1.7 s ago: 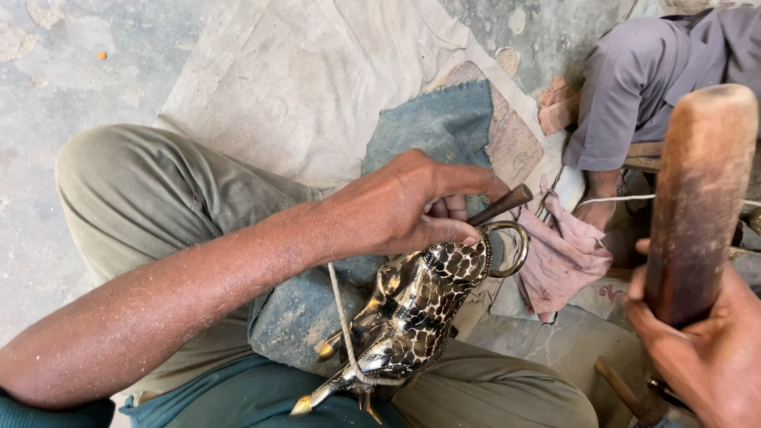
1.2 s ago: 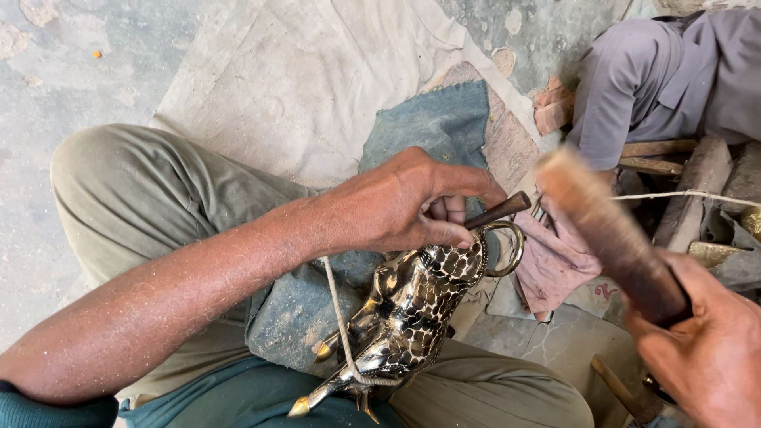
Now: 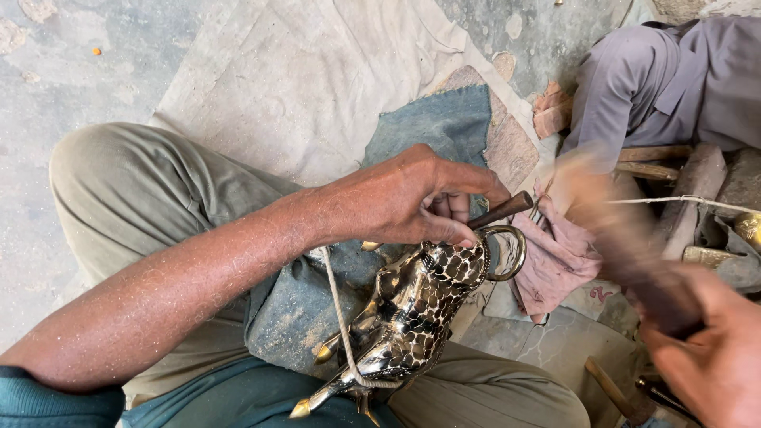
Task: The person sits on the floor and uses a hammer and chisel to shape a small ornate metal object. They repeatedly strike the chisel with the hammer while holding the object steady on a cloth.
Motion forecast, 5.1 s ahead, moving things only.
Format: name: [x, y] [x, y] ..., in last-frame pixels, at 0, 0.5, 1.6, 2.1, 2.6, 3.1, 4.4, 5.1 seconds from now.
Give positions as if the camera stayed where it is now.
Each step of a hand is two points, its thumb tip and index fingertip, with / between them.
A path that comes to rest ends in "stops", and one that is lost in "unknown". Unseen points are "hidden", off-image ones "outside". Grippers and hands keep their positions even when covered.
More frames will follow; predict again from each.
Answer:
wooden mallet stick: [628, 247] [654, 223] [728, 273] [684, 214] [718, 216] [721, 295] [621, 327] [579, 232]
small metal chisel: [498, 212] [498, 213] [502, 205] [499, 210] [497, 204] [496, 207] [487, 271] [426, 226]
ornate brass bull figurine: [420, 311] [420, 311] [420, 311] [420, 311] [420, 311] [420, 311] [409, 340] [417, 311]
left hand: [473, 245]/[510, 202] [478, 245]/[518, 201] [481, 242]/[518, 195] [482, 247]/[524, 199] [482, 244]/[520, 195] [485, 239]/[525, 190] [467, 298]/[502, 262] [434, 261]/[417, 232]
right hand: [632, 321]/[635, 274] [630, 306]/[644, 276] [654, 296]/[698, 258] [641, 297]/[662, 257] [649, 299]/[674, 252] [651, 289]/[697, 250] [557, 389]/[586, 359] [584, 291]/[608, 235]

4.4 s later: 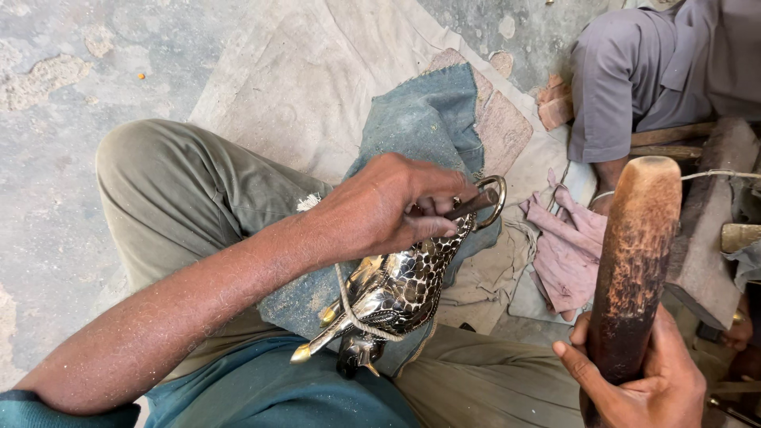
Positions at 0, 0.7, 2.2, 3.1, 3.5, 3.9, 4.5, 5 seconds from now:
wooden mallet stick: [630, 273] [566, 172] [515, 84] [466, 150] [463, 137] [514, 83] [476, 120] [505, 91]
small metal chisel: [470, 207] [412, 175] [415, 180] [422, 181] [424, 179] stops
ornate brass bull figurine: [402, 283] [411, 259] stops
left hand: [454, 236]/[483, 196] [422, 207]/[405, 183] [423, 212]/[415, 183] [427, 210]/[417, 181] [430, 211]/[422, 176] [429, 212]/[426, 175] [434, 209]/[431, 177] [429, 215]/[429, 175]
right hand: [571, 347]/[598, 312] [580, 232]/[593, 168] [537, 139]/[536, 74] [530, 182]/[500, 121] [528, 168]/[496, 111] [536, 162]/[514, 123] [525, 190]/[504, 124] [520, 170]/[515, 103]

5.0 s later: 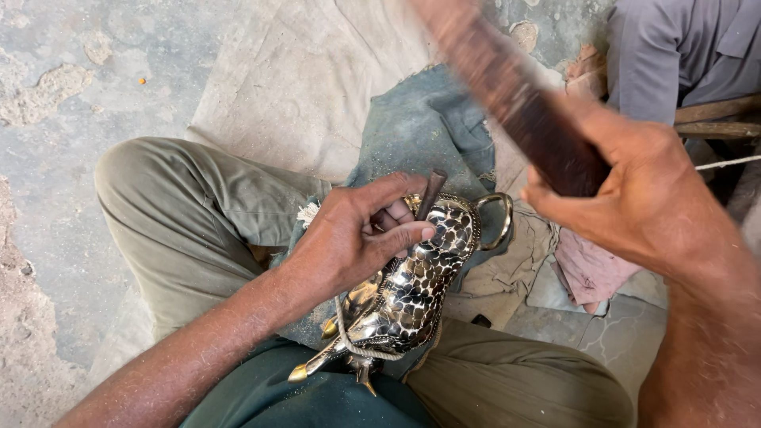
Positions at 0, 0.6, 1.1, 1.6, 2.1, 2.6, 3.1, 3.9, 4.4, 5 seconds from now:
wooden mallet stick: [514, 95] [668, 255] [593, 329] [556, 348] [629, 363] [635, 367] [547, 346] [648, 395] [546, 345] [542, 345]
small metal chisel: [428, 199] [485, 244] [492, 276] [494, 274] [495, 277] [494, 278] [492, 279] [496, 281] [492, 285] [444, 250]
left hand: [428, 235]/[429, 189] [470, 277]/[498, 234] [460, 292]/[507, 263] [450, 288]/[491, 265] [466, 293]/[519, 265] [456, 294]/[508, 271] [456, 296]/[506, 271] [460, 298]/[511, 274] [462, 298]/[513, 275] [449, 278]/[465, 247]
right hand: [530, 185]/[525, 108] [566, 320]/[625, 278] [512, 373]/[547, 350] [515, 388]/[543, 371] [524, 371]/[549, 366] [513, 378]/[532, 370] [518, 393]/[543, 369] [542, 383]/[563, 386] [512, 395]/[532, 379] [431, 365]/[459, 342]

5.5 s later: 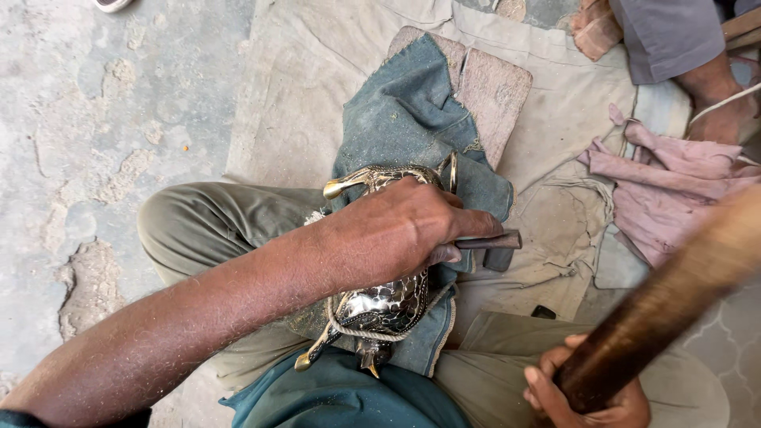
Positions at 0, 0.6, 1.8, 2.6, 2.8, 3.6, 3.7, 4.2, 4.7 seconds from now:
wooden mallet stick: [660, 303] [584, 275] [474, 130] outside [509, 4] [532, 57] outside [596, 47] [604, 116]
small metal chisel: [487, 241] [391, 98] hidden [418, 133] [419, 134] [440, 136] [446, 139] [450, 129] [457, 140]
left hand: [449, 232]/[496, 222] [396, 130]/[402, 76] [422, 169]/[403, 148] [434, 162]/[420, 139] [435, 163]/[421, 135] [448, 171]/[435, 125] [449, 175]/[437, 131] [453, 172]/[446, 119] [458, 185]/[454, 138]
right hand: [533, 369]/[574, 338] [544, 343]/[552, 304] [618, 125]/[549, 15] [610, 56]/outside [621, 53]/outside [634, 74]/[597, 8] [642, 78]/[623, 3] [663, 146]/[630, 69] [673, 178]/[662, 106]

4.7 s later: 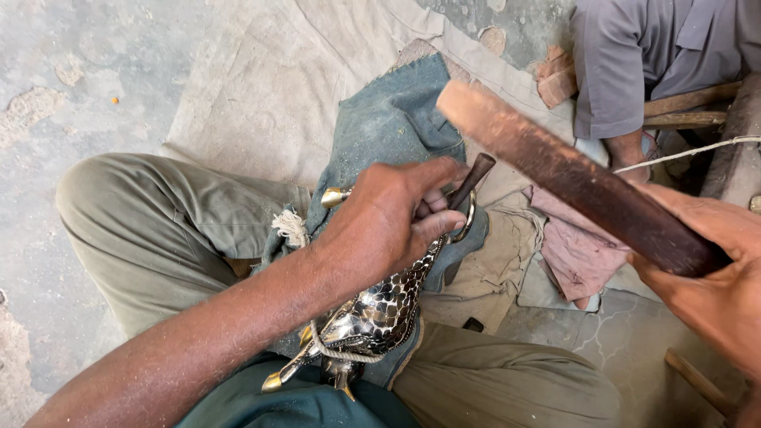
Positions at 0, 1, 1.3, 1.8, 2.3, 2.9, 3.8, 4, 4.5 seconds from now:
wooden mallet stick: [583, 184] [696, 288] [614, 269] [672, 311] [586, 298] [608, 315] [581, 346] [612, 367] [546, 354]
small metal chisel: [468, 183] [499, 237] [503, 236] [495, 275] [492, 272] [490, 276] [479, 297] [480, 299] [469, 310]
left hand: [462, 226]/[465, 180] [471, 262]/[508, 225] [468, 244]/[504, 217] [458, 254]/[504, 258] [455, 278]/[508, 256] [468, 265]/[517, 268] [451, 280]/[480, 279] [468, 277]/[490, 283] [445, 290]/[465, 292]
right hand: [625, 248]/[631, 190] [607, 323]/[640, 305] [574, 315]/[593, 309] [573, 321]/[591, 326] [551, 338]/[572, 336] [527, 343]/[545, 336] [497, 350]/[518, 349] [491, 350]/[513, 350] [501, 346]/[518, 354]

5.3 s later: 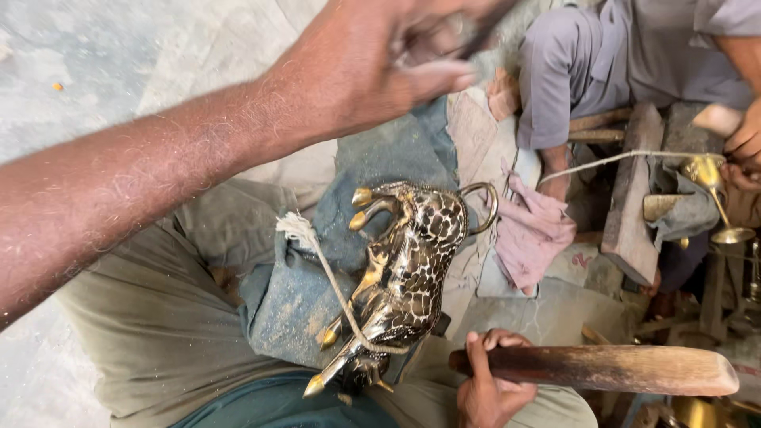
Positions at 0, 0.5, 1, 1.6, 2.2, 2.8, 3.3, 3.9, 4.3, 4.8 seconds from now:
wooden mallet stick: [601, 367] [593, 294] [600, 318] [599, 271] [592, 228] [617, 226] [584, 223] [611, 213] [604, 211] [561, 216]
small metal chisel: [483, 32] [515, 205] [515, 218] [499, 159] [509, 180] [508, 186] [504, 181] [501, 178] [492, 178] [486, 176]
left hand: [468, 82]/[473, 27] [476, 220]/[521, 192] [480, 230]/[537, 209] [472, 187]/[502, 155] [479, 203]/[516, 178] [475, 209]/[515, 183] [472, 207]/[510, 178] [468, 204]/[500, 176] [470, 208]/[505, 161] [461, 203]/[488, 161]
right hand: [470, 337]/[502, 340] [482, 329]/[511, 314] [498, 327]/[523, 319] [539, 300]/[558, 278] [542, 285]/[564, 262] [546, 286]/[565, 264] [558, 275]/[569, 259] [551, 280]/[566, 254] [568, 272]/[582, 238] [571, 268]/[580, 238]

